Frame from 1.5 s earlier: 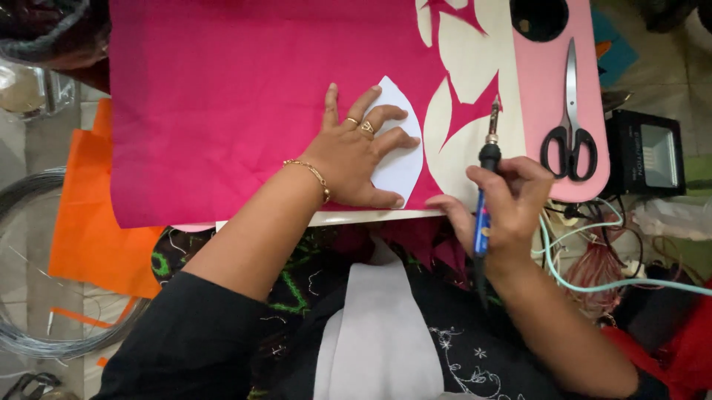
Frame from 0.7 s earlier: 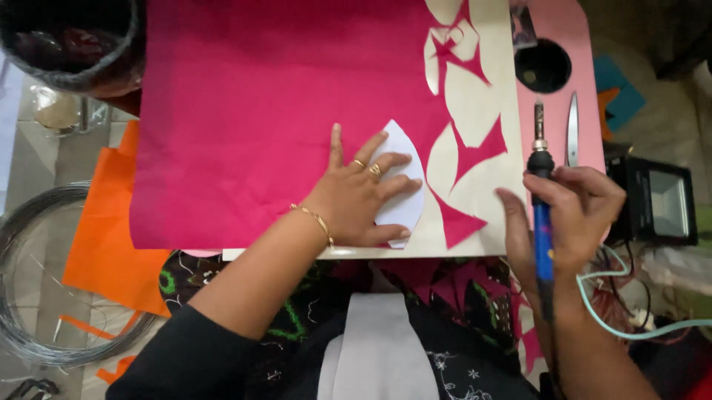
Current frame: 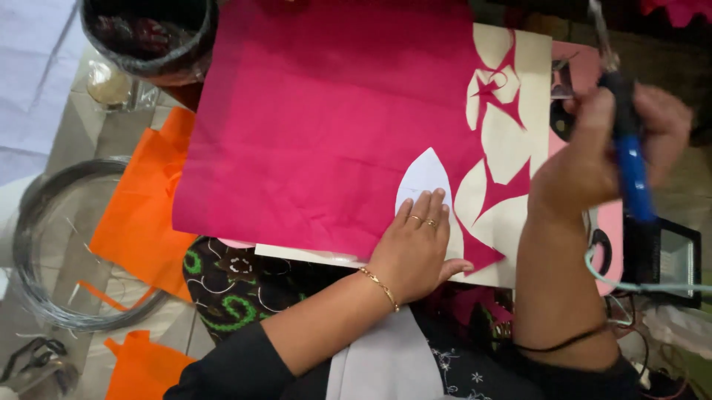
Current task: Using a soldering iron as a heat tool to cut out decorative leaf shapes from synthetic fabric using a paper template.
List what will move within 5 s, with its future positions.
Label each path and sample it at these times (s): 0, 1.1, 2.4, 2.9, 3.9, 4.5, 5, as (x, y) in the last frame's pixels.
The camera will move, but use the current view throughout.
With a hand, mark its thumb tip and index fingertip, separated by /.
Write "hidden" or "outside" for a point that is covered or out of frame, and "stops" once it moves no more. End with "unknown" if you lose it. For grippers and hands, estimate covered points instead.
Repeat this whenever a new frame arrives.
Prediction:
blue and black soldering iron: (625, 139) (496, 129) (460, 155) (463, 150) (455, 151) stops
left hand: (471, 266)/(446, 208) (478, 277)/(442, 207) (480, 282)/(442, 215) (482, 277)/(443, 212) (488, 278)/(443, 214) stops
right hand: (605, 95)/(629, 102) (437, 164)/(448, 156) (415, 184)/(424, 175) (416, 179)/(425, 169) (412, 178)/(421, 169) (412, 170)/(422, 160) (417, 170)/(425, 163)

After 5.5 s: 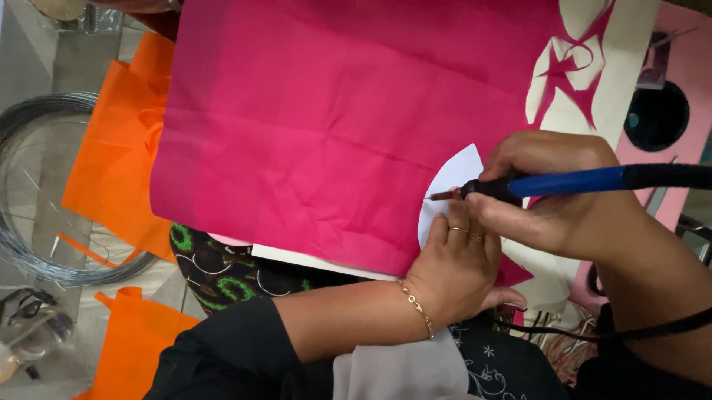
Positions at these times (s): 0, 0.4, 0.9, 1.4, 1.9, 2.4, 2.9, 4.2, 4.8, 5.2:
blue and black soldering iron: (536, 186) (522, 197) (532, 182) (538, 172) (543, 167) (547, 162) (557, 158) (572, 149) (578, 146) (585, 143)
left hand: (524, 303)/(486, 210) (523, 301)/(484, 223) (529, 297)/(486, 205) (534, 290)/(485, 208) (535, 292)/(482, 221) (535, 292)/(483, 218) (538, 285)/(495, 186) (538, 274)/(476, 178) (537, 269)/(478, 175) (538, 268)/(478, 174)
right hand: (473, 198)/(487, 184) (455, 211)/(470, 200) (467, 193)/(484, 182) (480, 182)/(490, 174) (481, 174)/(494, 171) (483, 167)/(498, 163) (489, 164)/(505, 159) (500, 151)/(517, 151) (506, 147)/(525, 147) (511, 140)/(533, 142)

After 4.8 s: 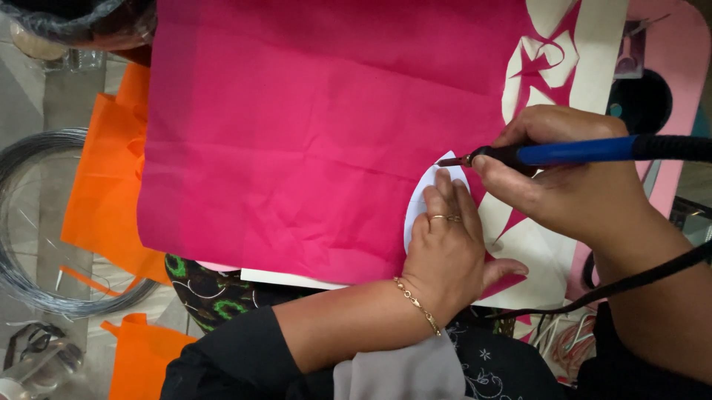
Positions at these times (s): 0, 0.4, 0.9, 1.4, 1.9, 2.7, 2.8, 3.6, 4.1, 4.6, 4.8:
blue and black soldering iron: (545, 153) (552, 149) (556, 148) (564, 139) (570, 134) (576, 129) (579, 131) (646, 335) (511, 326) (493, 320) (489, 320)
left hand: (527, 272)/(459, 182) (528, 271)/(459, 181) (526, 270)/(461, 179) (526, 267)/(460, 179) (525, 267)/(461, 179) (517, 254)/(461, 180) (506, 239)/(461, 178) (432, 174)/(436, 196) (444, 168)/(442, 186) (449, 169)/(448, 185) (450, 172)/(447, 187)
right hand: (475, 158)/(493, 157) (480, 150)/(502, 151) (484, 147)/(506, 146) (492, 141)/(511, 143) (497, 137)/(515, 141) (504, 135)/(524, 144) (509, 134)/(529, 141) (562, 295)/(588, 306) (454, 279)/(479, 289) (438, 274)/(459, 280) (435, 273)/(457, 279)

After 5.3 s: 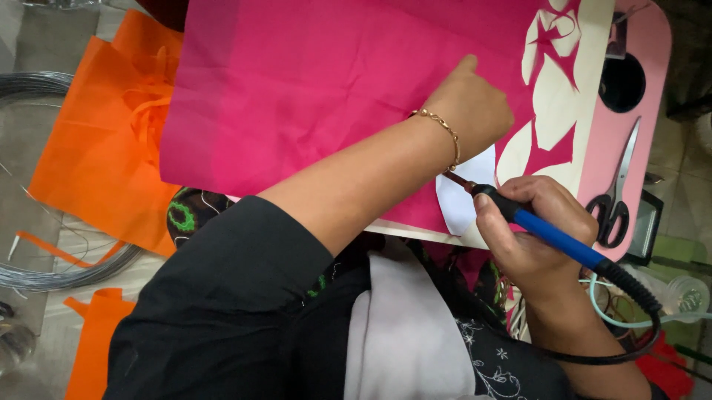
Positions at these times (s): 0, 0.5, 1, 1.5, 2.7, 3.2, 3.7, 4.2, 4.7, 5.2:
blue and black soldering iron: (538, 227) (539, 227) (538, 229) (537, 232) (541, 228) (540, 237) (547, 243) (552, 250) stops
left hand: (476, 123)/(472, 137) (475, 126)/(469, 140) (471, 128)/(466, 141) (462, 136)/(460, 148) (462, 140)/(459, 151) (459, 144)/(459, 151) (457, 147)/(458, 153) (454, 152)/(457, 156) (452, 157)/(456, 157) (453, 157)/(455, 157)
right hand: (484, 195)/(507, 201) (484, 194)/(506, 203) (482, 199)/(503, 205) (482, 204)/(502, 207) (484, 198)/(501, 204) (481, 211)/(503, 217) (486, 215)/(509, 218) (489, 224)/(512, 227) stops

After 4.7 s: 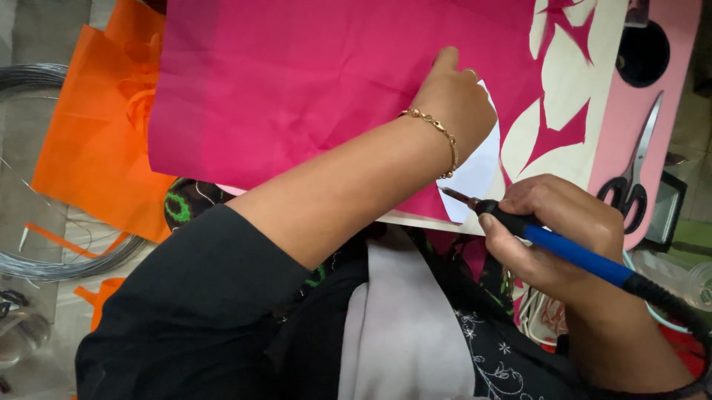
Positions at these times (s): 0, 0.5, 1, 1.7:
blue and black soldering iron: (552, 242) (552, 241) (551, 246) (553, 262)

